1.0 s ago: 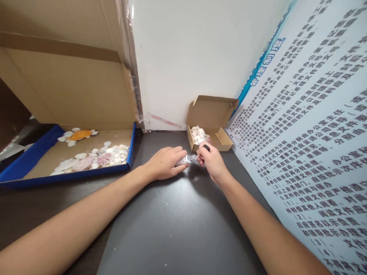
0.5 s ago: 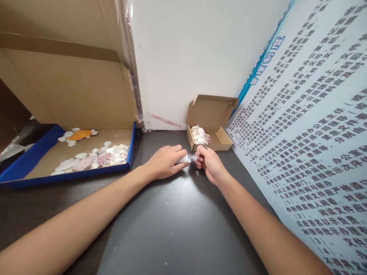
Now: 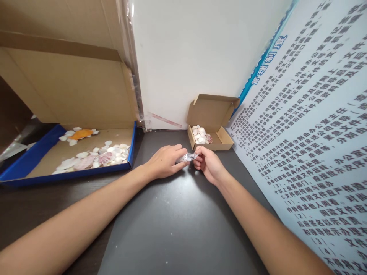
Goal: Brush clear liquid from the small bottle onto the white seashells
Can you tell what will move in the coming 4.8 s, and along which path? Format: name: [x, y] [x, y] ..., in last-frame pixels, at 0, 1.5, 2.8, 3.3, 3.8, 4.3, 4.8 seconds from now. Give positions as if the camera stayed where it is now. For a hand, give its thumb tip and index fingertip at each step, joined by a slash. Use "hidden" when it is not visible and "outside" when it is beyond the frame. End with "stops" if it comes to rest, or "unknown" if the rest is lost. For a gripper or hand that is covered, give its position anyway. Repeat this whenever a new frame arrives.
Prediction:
small clear bottle: [187, 157] [185, 156] [184, 158] [184, 158] [181, 151] [175, 144] [174, 144]
black cap with brush: [201, 155] [203, 152] [199, 152] [201, 149] [211, 146] [211, 146] [205, 151]
left hand: [187, 162]/[183, 161] [185, 160]/[179, 158] [185, 161]/[179, 160] [185, 161]/[179, 160] [184, 155]/[176, 156] [179, 148]/[174, 147] [174, 149]/[171, 145]
right hand: [196, 152]/[201, 156] [196, 151]/[200, 155] [192, 150]/[198, 156] [193, 147]/[197, 155] [202, 142]/[207, 151] [204, 141]/[208, 154] [199, 146]/[201, 159]

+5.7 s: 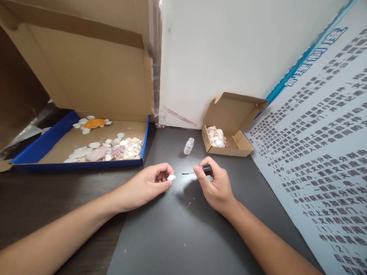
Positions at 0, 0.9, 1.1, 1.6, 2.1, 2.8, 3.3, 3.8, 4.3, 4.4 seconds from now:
black cap with brush: [206, 170] [197, 182] [199, 181] [197, 180] [198, 181] [201, 181] [200, 179] [198, 181] [205, 181] [206, 180]
small white seashell: [171, 177] [172, 182] [172, 182] [173, 182] [173, 182] [173, 182] [173, 181] [174, 183] [175, 190] [175, 190]
left hand: [178, 182]/[171, 182] [179, 186]/[172, 187] [178, 185]/[172, 186] [177, 185]/[172, 187] [178, 184]/[170, 187] [177, 185]/[171, 188] [178, 185]/[170, 189] [178, 186]/[170, 190] [175, 194]/[168, 198] [175, 193]/[169, 197]
right hand: [194, 167]/[201, 176] [184, 182]/[192, 188] [187, 179]/[195, 187] [185, 180]/[192, 186] [185, 180]/[193, 186] [188, 178]/[195, 186] [187, 176]/[194, 184] [186, 179]/[194, 186] [190, 177]/[198, 186] [189, 178]/[198, 186]

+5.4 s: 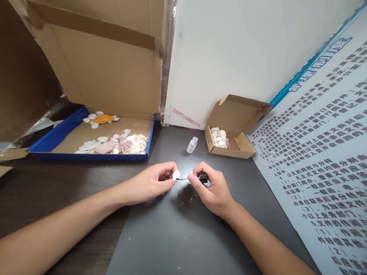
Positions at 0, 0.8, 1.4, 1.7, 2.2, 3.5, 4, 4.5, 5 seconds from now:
right hand: [189, 176]/[196, 183] [188, 176]/[195, 183] [194, 170]/[200, 178] [194, 170]/[200, 178] [190, 174]/[198, 181] [186, 176]/[196, 182] [189, 181]/[198, 184] [189, 178]/[197, 183] [187, 181]/[192, 185]

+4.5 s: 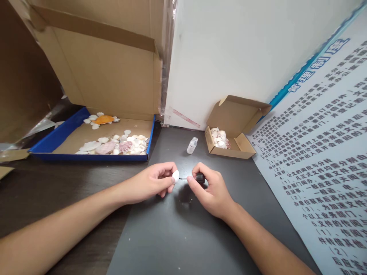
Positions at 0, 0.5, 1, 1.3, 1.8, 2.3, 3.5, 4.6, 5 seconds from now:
black cap with brush: [200, 178] [197, 179] [199, 176] [199, 175] [201, 174] [199, 177] [207, 177] [206, 179] [205, 180]
left hand: [181, 180]/[175, 181] [180, 182]/[175, 182] [182, 180]/[175, 182] [182, 178]/[175, 181] [182, 178]/[176, 180] [181, 179]/[177, 181] [184, 186]/[179, 190] [185, 181]/[178, 186] [184, 180]/[177, 184]
right hand: [189, 178]/[197, 183] [187, 182]/[192, 185] [188, 176]/[194, 182] [189, 177]/[194, 181] [191, 173]/[196, 179] [188, 178]/[194, 183] [195, 169]/[201, 181] [199, 183]/[202, 183] [198, 182]/[192, 181]

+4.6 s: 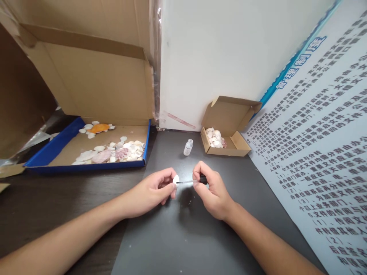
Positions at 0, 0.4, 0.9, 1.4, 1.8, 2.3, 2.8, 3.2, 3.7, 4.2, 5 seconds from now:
black cap with brush: [202, 180] [202, 180] [200, 178] [202, 178] [203, 178] [201, 176] [201, 178] [201, 175] [199, 177] [201, 176] [194, 181]
left hand: [182, 184]/[175, 189] [181, 182]/[175, 187] [182, 179]/[175, 184] [181, 179]/[175, 182] [181, 179]/[175, 184] [174, 180]/[169, 184] [181, 180]/[174, 182] stops
right hand: [196, 184]/[199, 184] [195, 184]/[190, 183] [195, 181]/[192, 179] [196, 181]/[191, 180] [196, 180]/[192, 179] [195, 179]/[192, 176] [193, 178]/[190, 180] [193, 177]/[190, 175] [192, 177]/[187, 177] [194, 179]/[189, 176] [184, 186]/[183, 185]

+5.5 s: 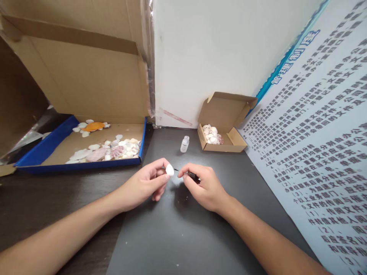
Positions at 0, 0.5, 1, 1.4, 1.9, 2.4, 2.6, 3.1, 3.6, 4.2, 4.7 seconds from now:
small white seashell: [170, 170] [171, 170] [171, 173] [171, 174] [172, 177] stops
left hand: [175, 175]/[170, 177] [176, 175]/[171, 178] [176, 177]/[168, 181] [176, 179]/[168, 182] [176, 182]/[169, 185] [176, 181]/[168, 183] [177, 180]/[169, 183] [177, 180]/[168, 183] [177, 181]/[169, 184] stops
right hand: [187, 179]/[180, 180] [189, 178]/[185, 182] [187, 181]/[182, 185] [189, 182]/[183, 186] [186, 183]/[181, 187] [189, 178]/[183, 184] [189, 179]/[183, 184] [188, 180]/[182, 186] [187, 183]/[182, 189] [188, 180]/[183, 186] [189, 178]/[185, 184]

